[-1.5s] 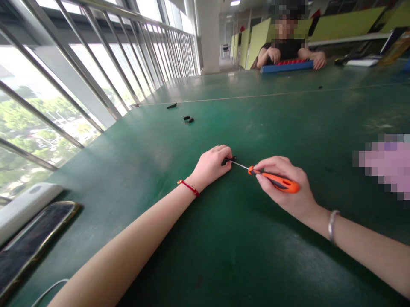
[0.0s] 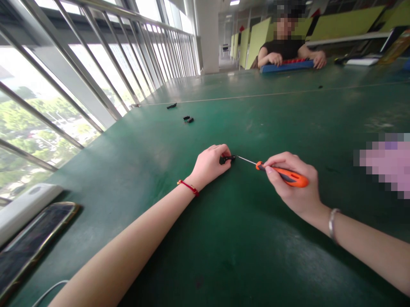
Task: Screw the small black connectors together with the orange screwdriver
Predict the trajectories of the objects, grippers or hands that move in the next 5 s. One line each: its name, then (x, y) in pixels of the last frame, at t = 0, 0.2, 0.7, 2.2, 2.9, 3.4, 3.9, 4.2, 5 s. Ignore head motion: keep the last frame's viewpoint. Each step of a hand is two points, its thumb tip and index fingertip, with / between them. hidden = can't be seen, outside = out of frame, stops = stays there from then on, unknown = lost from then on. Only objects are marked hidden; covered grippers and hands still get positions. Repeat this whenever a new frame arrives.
orange and black screwdriver: (278, 172) (278, 170) (269, 168) (258, 168) stops
black connector housing: (226, 159) (226, 158) (226, 158) (234, 156) (234, 161) (230, 154) (225, 153) stops
left hand: (228, 161)/(230, 160) (227, 161)/(229, 158) (230, 160)/(231, 155) (231, 157)/(243, 153) (230, 160)/(239, 156) (229, 157)/(234, 149) (227, 155)/(231, 152) stops
right hand: (267, 167)/(267, 171) (266, 165)/(268, 170) (260, 169)/(257, 164) (254, 173)/(249, 168) stops

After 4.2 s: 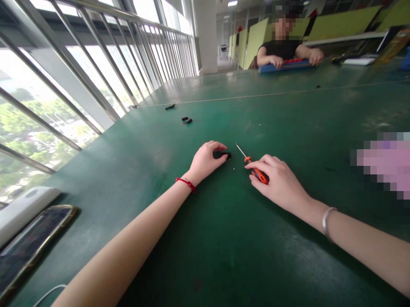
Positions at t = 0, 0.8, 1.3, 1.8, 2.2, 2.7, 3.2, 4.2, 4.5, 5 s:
small black connector insert: hidden hidden hidden hidden (226, 143) (239, 176) (244, 174) (245, 172) (244, 174) (244, 175)
left hand: (226, 156)/(227, 151) (227, 154)/(227, 154) (227, 155)/(227, 155) (228, 152)/(228, 154) (226, 145)/(226, 146) (239, 181)/(238, 179) (228, 173)/(231, 169) (236, 174)/(237, 174) (238, 176)/(238, 175) (238, 177)/(239, 176)
right hand: (252, 176)/(246, 169) (252, 176)/(246, 169) (252, 176)/(246, 169) (252, 176)/(246, 168) (251, 176)/(245, 168) (245, 181)/(244, 177) (249, 175)/(248, 175) stops

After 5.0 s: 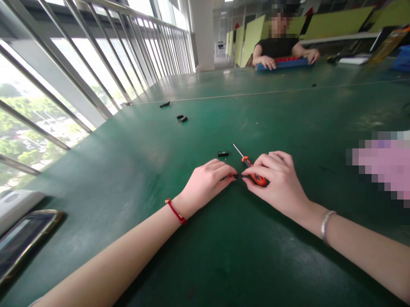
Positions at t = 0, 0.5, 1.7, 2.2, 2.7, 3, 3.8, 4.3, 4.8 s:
small black connector insert: (240, 176) (240, 176) (241, 176) (243, 177) (247, 169) (244, 174) (244, 177) stops
left hand: (234, 178)/(235, 177) (234, 180)/(236, 178) (239, 179)/(239, 176) (241, 181)/(240, 179) stops
right hand: (248, 176)/(246, 177) (247, 176)/(245, 176) (247, 177)/(244, 176) (246, 176)/(241, 178) (254, 171)/(253, 172) (251, 175)/(251, 176) (250, 179)/(251, 182) stops

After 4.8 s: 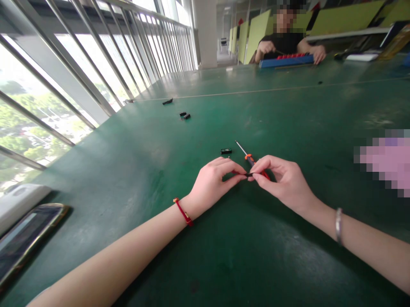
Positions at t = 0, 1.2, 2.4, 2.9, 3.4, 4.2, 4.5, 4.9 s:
small black connector insert: (249, 175) (247, 167) (245, 171) (248, 172) (245, 168) stops
left hand: (246, 177)/(244, 177) (244, 174)/(243, 169) (246, 177)/(242, 176) (248, 179)/(243, 176) (220, 155)/(223, 154) (226, 157)/(225, 159) (232, 160)/(232, 160) (238, 168)/(237, 167)
right hand: (253, 176)/(255, 178) (250, 168)/(250, 172) (247, 174)/(246, 177) (245, 177)/(249, 178) (250, 170)/(247, 174) stops

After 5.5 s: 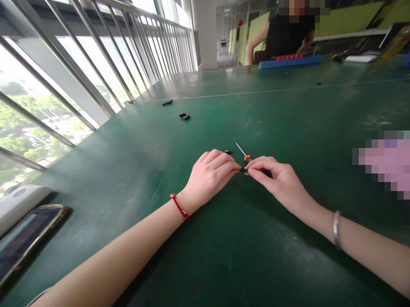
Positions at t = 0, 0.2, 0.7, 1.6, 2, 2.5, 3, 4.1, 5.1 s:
orange and black screwdriver: (254, 166) (254, 166) (254, 166) (254, 166) (254, 166) (254, 166) (251, 165) (262, 161) (276, 167)
small black connector insert: (243, 170) (244, 170) (247, 165) (242, 166) (221, 145) (223, 148) (223, 149) hidden hidden
left hand: (239, 172)/(238, 169) (239, 173)/(239, 170) (240, 173)/(245, 165) (239, 170)/(239, 166) (221, 148)/(219, 148) (226, 150)/(223, 150) (226, 152)/(224, 151) (225, 151)/(225, 153) (226, 160)/(227, 161)
right hand: (248, 171)/(247, 175) (249, 172)/(247, 174) (252, 165)/(248, 169) (254, 166)/(246, 162) (250, 178)/(244, 172) (253, 181)/(242, 174) (257, 178)/(241, 173) (258, 168)/(258, 160) (266, 176)/(267, 174)

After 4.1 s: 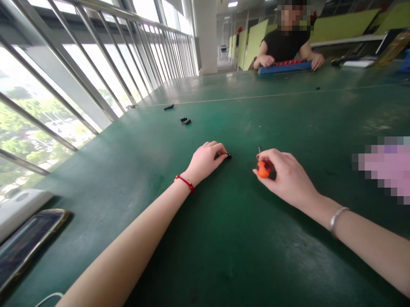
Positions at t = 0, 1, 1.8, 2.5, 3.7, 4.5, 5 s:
orange and black screwdriver: (263, 167) (276, 175) (273, 166) (272, 176) (274, 174) (271, 168) (270, 171)
left hand: (226, 156)/(226, 157) (227, 165)/(228, 166) stops
right hand: (259, 172)/(259, 164) (267, 181)/(268, 179) (268, 174)/(277, 159) (264, 175)/(267, 164) (266, 173)/(269, 163) stops

